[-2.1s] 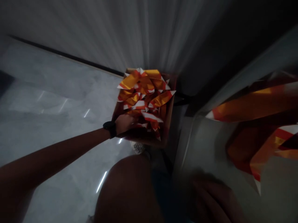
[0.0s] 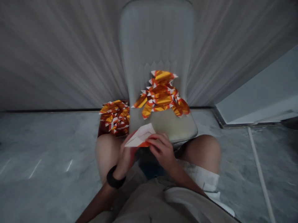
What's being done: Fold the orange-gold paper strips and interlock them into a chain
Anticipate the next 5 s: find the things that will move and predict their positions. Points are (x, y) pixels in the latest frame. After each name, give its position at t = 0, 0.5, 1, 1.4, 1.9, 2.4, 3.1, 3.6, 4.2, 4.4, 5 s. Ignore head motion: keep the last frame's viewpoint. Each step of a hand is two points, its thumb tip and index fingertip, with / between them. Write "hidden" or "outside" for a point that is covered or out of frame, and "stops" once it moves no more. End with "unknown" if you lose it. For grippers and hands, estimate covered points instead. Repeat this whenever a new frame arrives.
orange-gold folded paper: (141, 136) (143, 139) (143, 138) (144, 138) (146, 146) (149, 147) (149, 143) (149, 142) (154, 140) (154, 140) (155, 134)
left hand: (134, 139)/(138, 131) (142, 142)/(140, 138) (142, 137)/(143, 135) (139, 131)/(142, 129) (140, 136)/(145, 131) (145, 140)/(145, 132) (146, 140)/(146, 134) (147, 142)/(148, 143) (151, 139)/(150, 141) (153, 140)/(152, 144) (154, 140)/(152, 142)
right hand: (151, 142)/(145, 141) (150, 142)/(146, 140) (148, 141)/(145, 139) (147, 138)/(147, 137) (145, 145)/(144, 140) (147, 146)/(145, 141) (149, 145)/(149, 137) (151, 145)/(149, 140) (158, 136)/(158, 141) (159, 136)/(158, 141) (160, 138)/(160, 141)

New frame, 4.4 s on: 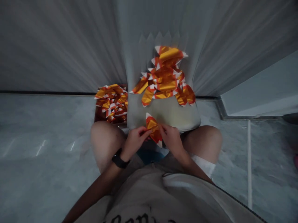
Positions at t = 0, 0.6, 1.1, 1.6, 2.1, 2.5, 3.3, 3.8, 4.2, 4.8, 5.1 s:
orange-gold folded paper: (154, 129) (155, 123) (156, 124) (156, 126) (158, 124) (165, 84) (163, 106) stops
orange-gold paper ingot: hidden hidden hidden hidden hidden hidden hidden hidden (124, 117) (104, 105) (102, 85)
left hand: (152, 130)/(151, 133) (154, 130)/(152, 132) (153, 130)/(154, 134) (152, 130)/(151, 134) (152, 128)/(151, 132) (131, 115)/(132, 121) (126, 120)/(129, 124) (103, 118)/(103, 119) (115, 118)/(115, 117) (92, 102)/(95, 103) (93, 94)/(95, 94)
right hand: (159, 125)/(158, 131) (161, 128)/(160, 131) (162, 128)/(159, 133) (160, 133)/(160, 140) (163, 130)/(162, 138) (163, 88)/(164, 98) (169, 104)/(172, 104) (112, 122)/(110, 121) (116, 120)/(117, 120) (110, 124)/(108, 123) (114, 124)/(111, 124)

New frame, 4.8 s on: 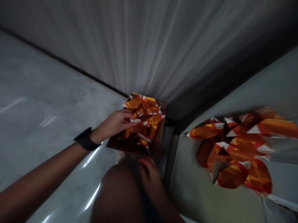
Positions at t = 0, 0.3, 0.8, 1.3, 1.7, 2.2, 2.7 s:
orange-gold paper ingot: (138, 123) (145, 96) stops
left hand: (137, 123)/(136, 122) (137, 108)/(137, 107) (123, 126)/(124, 125) (127, 137)/(128, 137) (129, 130)/(130, 131) (134, 130)/(131, 128) unknown
right hand: (143, 164)/(138, 159) (149, 169)/(144, 164) (144, 164)/(139, 159) (134, 146)/(133, 143) (133, 140)/(133, 139) (156, 120)/(156, 120) (150, 155)/(147, 148)

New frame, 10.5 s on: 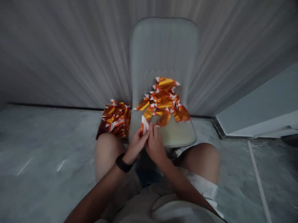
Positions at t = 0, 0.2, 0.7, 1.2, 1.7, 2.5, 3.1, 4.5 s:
orange-gold folded paper: (144, 126) (147, 132) (156, 148) (152, 149) (152, 137) (153, 138) (142, 139) (153, 138)
flat white and orange paper: (146, 125) (147, 131) (158, 143) (161, 140) (179, 129) (183, 131) stops
flat white and orange paper: (145, 126) (148, 132) (158, 146) (155, 146) (154, 134) (164, 133) (171, 133) (171, 133)
left hand: (150, 131)/(150, 127) (151, 136)/(151, 132) (154, 140)/(156, 137) (150, 144)/(151, 142) (149, 132)/(149, 131) (150, 134)/(151, 133) (146, 132)/(147, 132) (154, 142)/(154, 135)
right hand: (149, 138)/(151, 123) (147, 147)/(151, 130) (159, 146)/(158, 144) (158, 147)/(159, 144) (174, 133)/(180, 132) (168, 138)/(168, 138) (184, 134)/(187, 134) (154, 149)/(152, 139)

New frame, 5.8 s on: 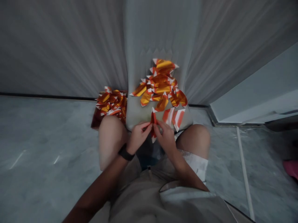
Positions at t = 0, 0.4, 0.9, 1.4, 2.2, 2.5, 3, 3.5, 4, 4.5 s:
orange-gold folded paper: (154, 125) (157, 123) (154, 113) (155, 100) (157, 105) (157, 105) (157, 105) (159, 108) (155, 111) (154, 112)
left hand: (152, 125)/(155, 125) (155, 122)/(158, 122) (153, 110)/(154, 113) (153, 104)/(152, 107) (153, 106)/(154, 109) (152, 106)/(153, 108) (152, 106)/(152, 109) (153, 108)/(154, 111) (154, 105)/(153, 107) (151, 105)/(151, 108)
right hand: (155, 125)/(153, 122) (159, 120)/(158, 118) (157, 113)/(156, 115) (159, 100)/(156, 104) (163, 105)/(161, 109) (163, 106)/(161, 110) (161, 109)/(159, 113) (164, 102)/(162, 102) (160, 106)/(159, 110) (160, 105)/(160, 112)

